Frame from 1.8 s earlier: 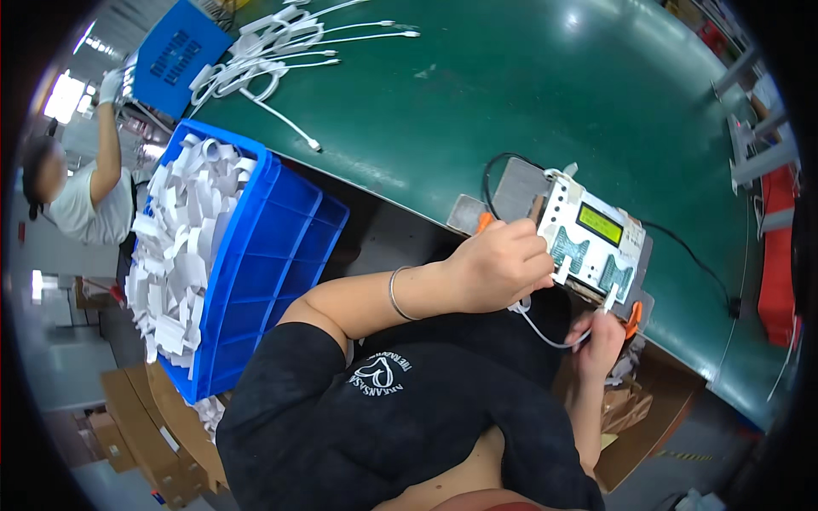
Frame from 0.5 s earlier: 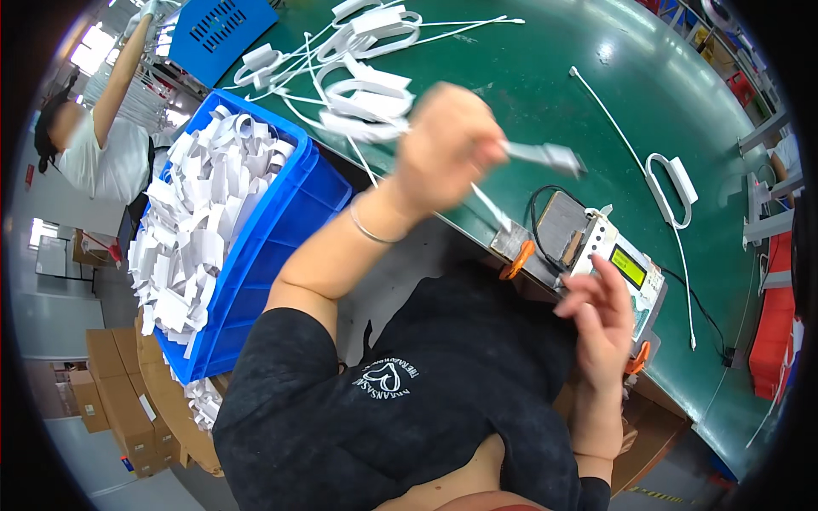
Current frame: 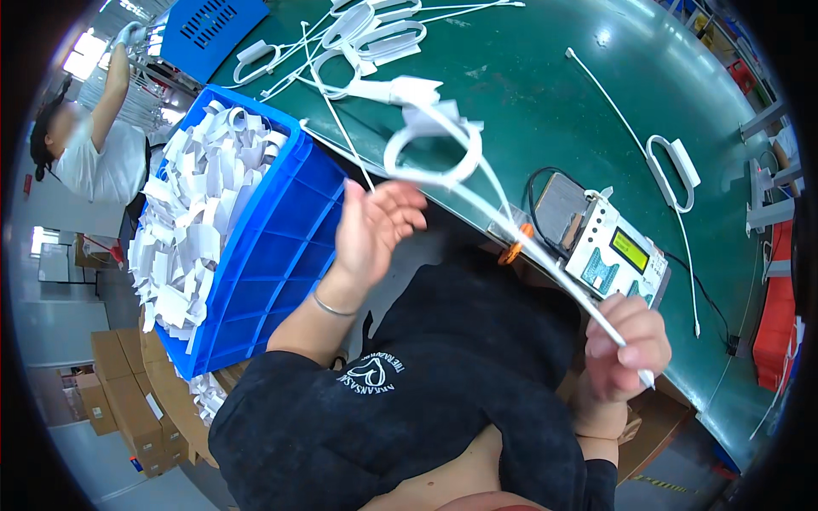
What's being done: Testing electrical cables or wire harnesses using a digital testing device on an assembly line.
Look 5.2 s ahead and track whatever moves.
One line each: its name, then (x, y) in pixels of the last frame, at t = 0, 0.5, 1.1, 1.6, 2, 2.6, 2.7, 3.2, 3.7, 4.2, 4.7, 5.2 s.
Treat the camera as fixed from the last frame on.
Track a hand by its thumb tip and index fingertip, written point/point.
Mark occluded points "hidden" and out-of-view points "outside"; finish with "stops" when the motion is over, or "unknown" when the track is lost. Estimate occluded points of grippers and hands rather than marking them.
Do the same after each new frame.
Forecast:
white coiled cable with paper wrap: (435, 147) (540, 308) (518, 333) (532, 322) (537, 320) (521, 321) (522, 321) (517, 323) (655, 241) (682, 218) stops
white coiled cable with paper wrap: (394, 92) (394, 92) (394, 92) (394, 92) (394, 92) (394, 92) (394, 92) (394, 92) (394, 92) (487, 149) (513, 306) (549, 318)
left hand: (347, 178)/(414, 185) (385, 132)/(405, 132) (560, 300)/(566, 295) (555, 294)/(565, 291) (560, 293)/(567, 291) (563, 293)/(563, 285) (563, 293)/(563, 285) (565, 299)/(567, 287) (505, 13)/outside (552, 258)/(557, 252) (424, 136)/(398, 102) (565, 309)/(567, 287)
right hand: (619, 398)/(611, 358) (690, 479)/(684, 475) (632, 322)/(609, 343) (616, 328)/(595, 355) (622, 333)/(598, 358) (624, 328)/(598, 350) (626, 327)/(599, 346) (620, 321)/(590, 337) (759, 362)/(761, 328) (599, 328)/(611, 270) (663, 414)/(630, 420) (613, 324)/(593, 339)

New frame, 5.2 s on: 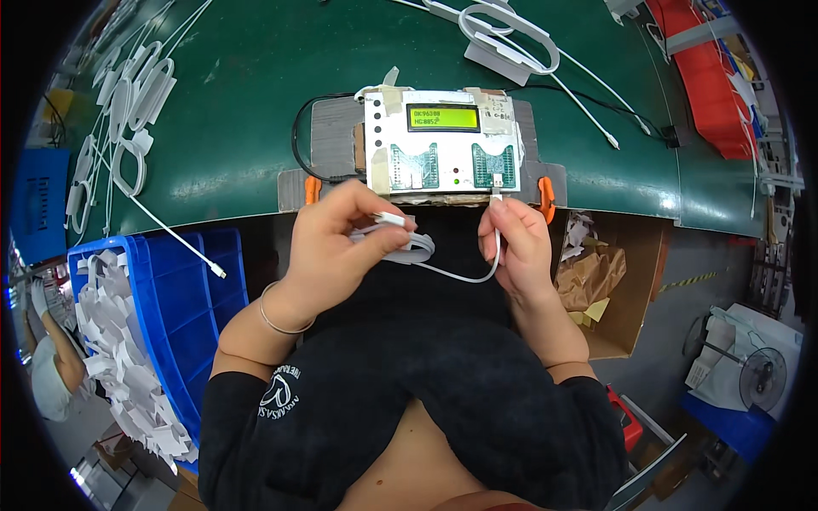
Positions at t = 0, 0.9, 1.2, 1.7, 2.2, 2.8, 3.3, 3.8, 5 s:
white coiled cable with paper wrap: (404, 247) (408, 248) (405, 251) (530, 143) outside stops
white coiled cable with paper wrap: (129, 166) (129, 166) (129, 166) (129, 166) (129, 166) (114, 174) (194, 209) (378, 266) (400, 276)
left hand: (401, 234)/(390, 209) (415, 211)/(393, 198) (409, 209)/(392, 201) (111, 167)/(97, 109) (235, 171)/(232, 149) (151, 205)/(145, 192) (233, 218)/(240, 197) (265, 169)/(280, 165) (402, 214)/(393, 205)
right hand: (496, 200)/(483, 229) (499, 193)/(481, 220) (495, 200)/(480, 229) (708, 155)/(691, 143) (616, 133)/(605, 117) (606, 156)/(595, 136) (516, 380)/(501, 340) (517, 211)/(487, 251) (507, 190)/(471, 226)

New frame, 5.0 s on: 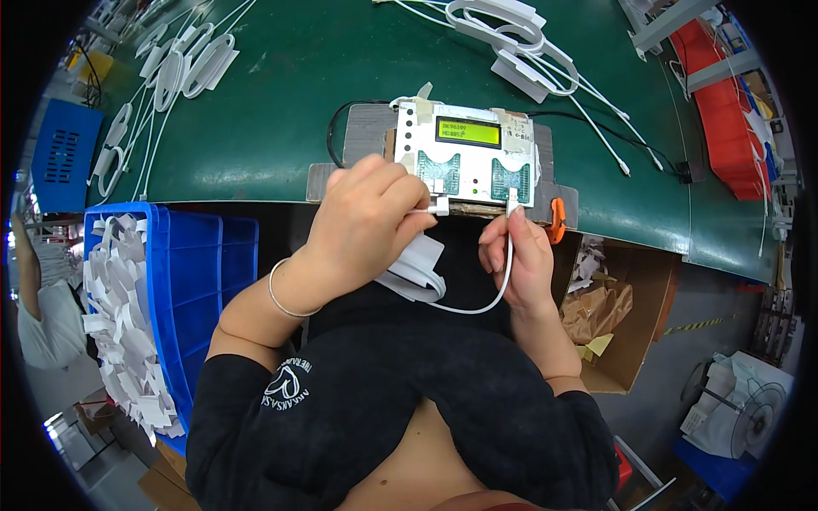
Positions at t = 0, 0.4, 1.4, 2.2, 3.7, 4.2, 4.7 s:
white coiled cable with paper wrap: (413, 272) (424, 262) (435, 254) (392, 274) hidden hidden hidden
white coiled cable with paper wrap: (210, 65) (210, 65) (210, 65) (210, 65) (210, 65) (226, 70) (245, 77)
left hand: (422, 217)/(414, 206) (417, 220)/(408, 215) (410, 216)/(405, 212) (374, 276)/(367, 259) unknown
right hand: (522, 207)/(485, 238) (518, 211)/(477, 242) (512, 220)/(473, 249) (507, 288)/(510, 299) (560, 76)/(552, 40) (595, 174)/(598, 156) (596, 179)/(590, 165)

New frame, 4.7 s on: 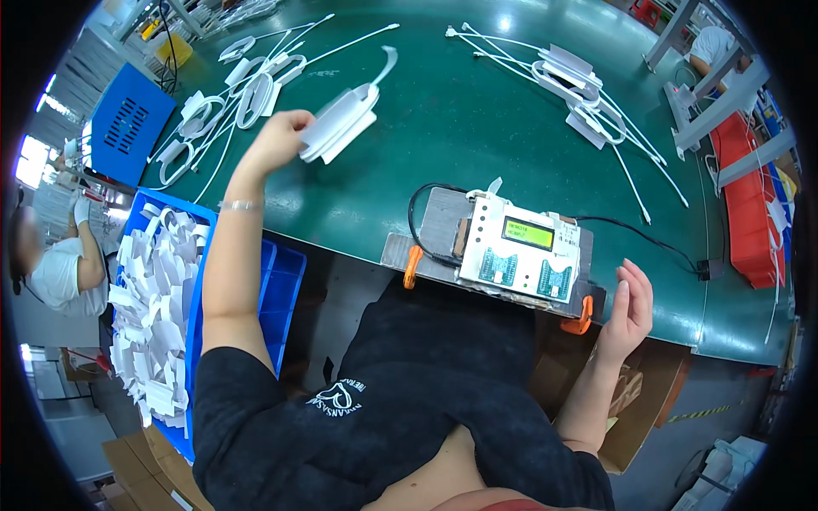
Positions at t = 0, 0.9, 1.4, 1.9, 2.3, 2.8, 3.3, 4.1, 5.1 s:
white coiled cable with paper wrap: (339, 123) (475, 336) (460, 321) (462, 328) (464, 332) (468, 327) (458, 329) (586, 82) (541, 80)
white coiled cable with paper wrap: (256, 100) (256, 100) (256, 100) (256, 100) (256, 100) (256, 100) (256, 100) (256, 100) (278, 86)
left hand: (320, 136)/(318, 133) (306, 352)/(349, 338) (359, 228)/(384, 220) (474, 299)/(467, 292) (476, 297)/(473, 290) (480, 293)/(475, 284) (478, 290)/(476, 281) (320, 106)/(333, 71) (274, 129)/(273, 125)
right hand: (623, 281)/(621, 268) (550, 318)/(540, 342) (556, 298)/(540, 323) (559, 296)/(537, 317) (556, 294)/(532, 311) (549, 299)/(527, 315) (550, 296)/(526, 311) (708, 262)/(699, 246) (622, 272)/(619, 267)

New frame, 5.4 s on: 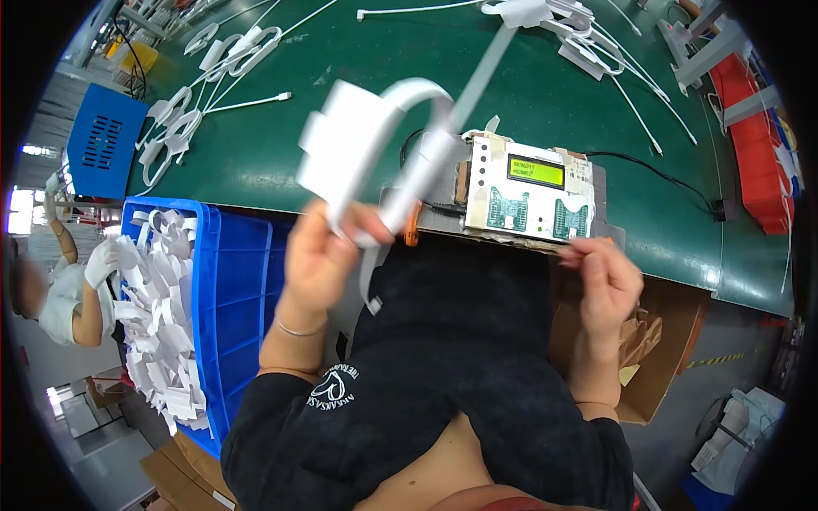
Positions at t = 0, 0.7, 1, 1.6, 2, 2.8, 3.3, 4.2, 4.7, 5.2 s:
white coiled cable with paper wrap: (377, 153) (512, 278) (492, 271) (508, 285) (495, 287) (489, 281) (483, 282) (474, 28) stops
left hand: (347, 238)/(359, 226) (452, 325)/(442, 325) (418, 305)/(436, 281) (404, 296)/(400, 261) (481, 258)/(474, 252) (487, 244)/(484, 236) (485, 244)/(481, 237) (334, 142)/(327, 116) (447, 99)/(466, 81) (320, 82)/(326, 59)
right hand: (600, 257)/(583, 227) (606, 254)/(589, 228) (690, 283)/(689, 257) (540, 268)/(530, 292) (555, 253)/(544, 276) (555, 249)/(538, 270) (555, 250)/(538, 270) (628, 214)/(631, 196) (623, 209)/(621, 197) (624, 210)/(621, 201)

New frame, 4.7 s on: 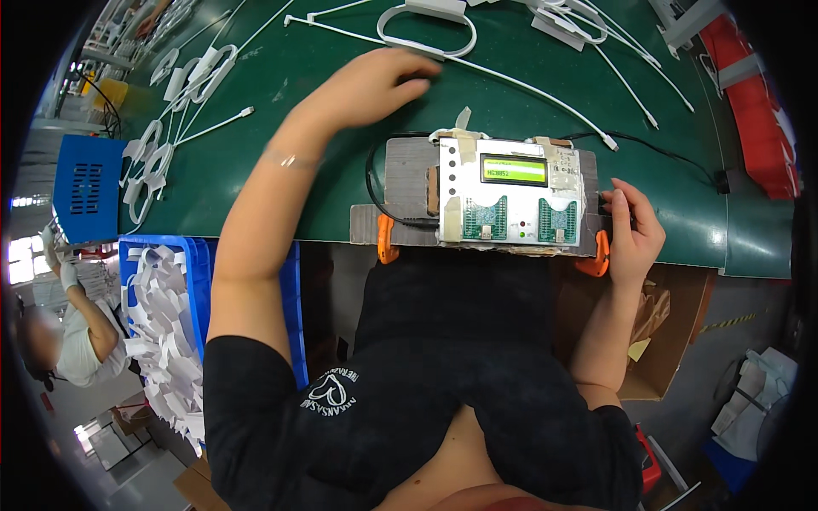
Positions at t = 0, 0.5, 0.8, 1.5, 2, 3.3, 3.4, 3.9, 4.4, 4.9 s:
white coiled cable with paper wrap: (159, 166) (159, 166) (155, 165) (280, 214) (389, 319) (461, 309) (460, 310) (451, 307) (443, 332) (533, 17)
left hand: (412, 93)/(430, 69) (278, 96)/(280, 70) (227, 139)/(221, 137) (457, 318)/(441, 297) (280, 176)/(271, 176) (468, 254)/(457, 248) (468, 251)/(459, 245) (467, 250)/(459, 245) (433, 308)/(422, 299) (299, 53)/(278, 35)
right hand: (618, 193)/(616, 179) (620, 194)/(616, 183) (620, 191)/(615, 180) (478, 320)/(466, 288) (648, 402)/(631, 405) (559, 248)/(533, 269) (558, 247)/(532, 268) (550, 243)/(525, 268) (501, 344)/(508, 349) (676, 91)/(666, 85)

